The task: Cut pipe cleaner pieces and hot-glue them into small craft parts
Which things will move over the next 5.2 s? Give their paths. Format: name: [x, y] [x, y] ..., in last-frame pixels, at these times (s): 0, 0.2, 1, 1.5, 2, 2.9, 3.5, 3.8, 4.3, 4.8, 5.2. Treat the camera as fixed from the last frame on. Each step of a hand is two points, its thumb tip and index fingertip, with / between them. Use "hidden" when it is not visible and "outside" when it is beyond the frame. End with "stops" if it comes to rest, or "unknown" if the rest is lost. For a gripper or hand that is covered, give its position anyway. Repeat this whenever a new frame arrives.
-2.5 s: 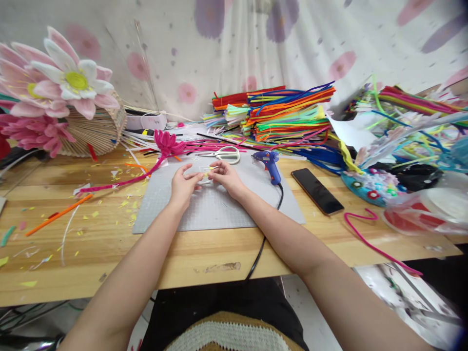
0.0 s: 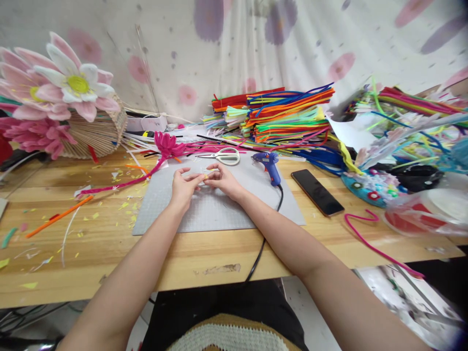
blue hot glue gun: [269, 165] [269, 165] [269, 165] [269, 165] [269, 163] [231, 176] stops
right hand: [204, 183]/[208, 170] [204, 184]/[207, 170] [205, 182]/[209, 171] [222, 181]/[223, 175] [262, 172]/[268, 169] [225, 184]/[228, 185] stops

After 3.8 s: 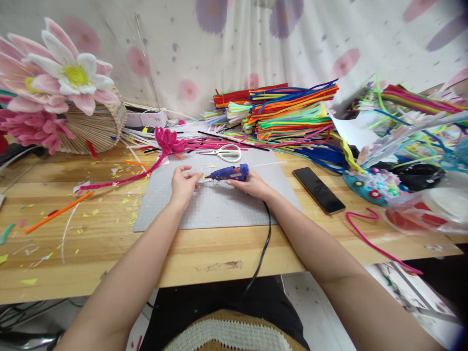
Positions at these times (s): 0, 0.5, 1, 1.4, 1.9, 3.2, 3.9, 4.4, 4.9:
blue hot glue gun: [234, 174] [234, 173] [234, 172] [234, 173] [235, 173] [262, 158] [269, 158] stops
right hand: [226, 182]/[227, 179] [226, 181]/[227, 180] [226, 180]/[228, 180] [227, 180]/[229, 181] [228, 181]/[229, 182] [252, 162]/[258, 171] [261, 165]/[270, 163] [216, 180]/[221, 171] [202, 180]/[208, 170]

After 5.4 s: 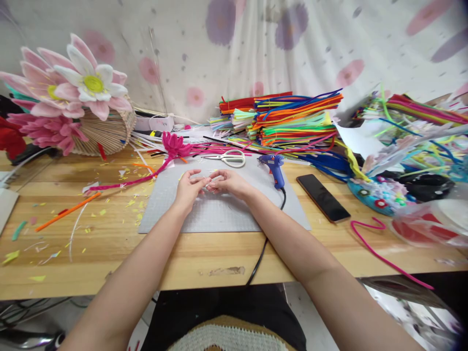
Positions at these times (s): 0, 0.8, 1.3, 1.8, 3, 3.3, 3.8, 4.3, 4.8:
small yellow and white craft part: [209, 179] [208, 182] [204, 179] [193, 175] [193, 167] [176, 170] [206, 182] stops
left hand: [212, 179]/[201, 172] [212, 180]/[199, 170] [208, 178]/[195, 170] [201, 175]/[193, 169] [198, 166]/[197, 159] [184, 171]/[180, 166] [207, 185]/[204, 171] stops
right hand: [209, 185]/[210, 179] [213, 186]/[215, 176] [216, 182]/[223, 173] [239, 167]/[234, 163] [236, 167]/[234, 163] [228, 177]/[223, 175] [218, 186]/[211, 176] [219, 184]/[212, 174] [225, 172]/[227, 162]

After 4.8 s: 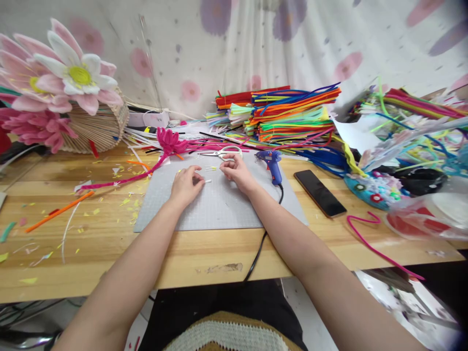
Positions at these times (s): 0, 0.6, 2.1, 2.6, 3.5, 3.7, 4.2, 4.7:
blue hot glue gun: [271, 162] [271, 162] [240, 171] [235, 175] stops
left hand: [201, 182]/[202, 171] [207, 180]/[207, 179] stops
right hand: [221, 168]/[224, 159] [215, 179]/[213, 167] [232, 178]/[236, 181] [227, 183]/[226, 181] [227, 183]/[224, 179] [227, 183]/[225, 178] [228, 183]/[224, 179] [229, 181]/[228, 181]

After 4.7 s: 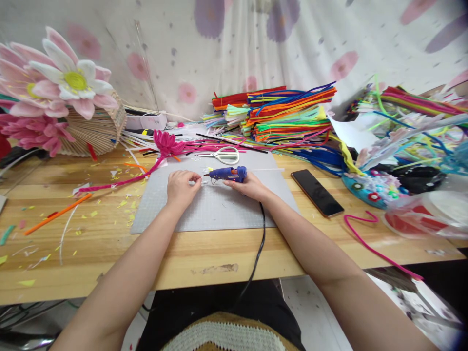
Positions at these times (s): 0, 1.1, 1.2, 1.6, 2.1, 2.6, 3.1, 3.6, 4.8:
blue hot glue gun: [232, 175] [276, 155] [275, 156] [268, 160] [270, 163] stops
small yellow and white craft part: [201, 180] [195, 174] [194, 174] [177, 163] [159, 160] [158, 159] [161, 162] [195, 180] [200, 183]
small yellow snippet: hidden hidden hidden [174, 177] [174, 177] [174, 177] [175, 176] [213, 162] [202, 183]
left hand: [199, 180]/[200, 181] [194, 175]/[193, 175] [193, 174]/[192, 174] [178, 166]/[175, 164] [157, 159]/[155, 158] [155, 159]/[152, 157] [159, 160]/[156, 161] [196, 182]/[195, 181] [200, 186]/[200, 187]
right hand: [224, 182]/[224, 181] [265, 154]/[265, 163] [264, 157]/[265, 165] [258, 165]/[266, 168] [224, 181]/[233, 184] [177, 173]/[179, 164] [179, 171]/[179, 169] [214, 161]/[216, 158] [204, 178]/[205, 174]

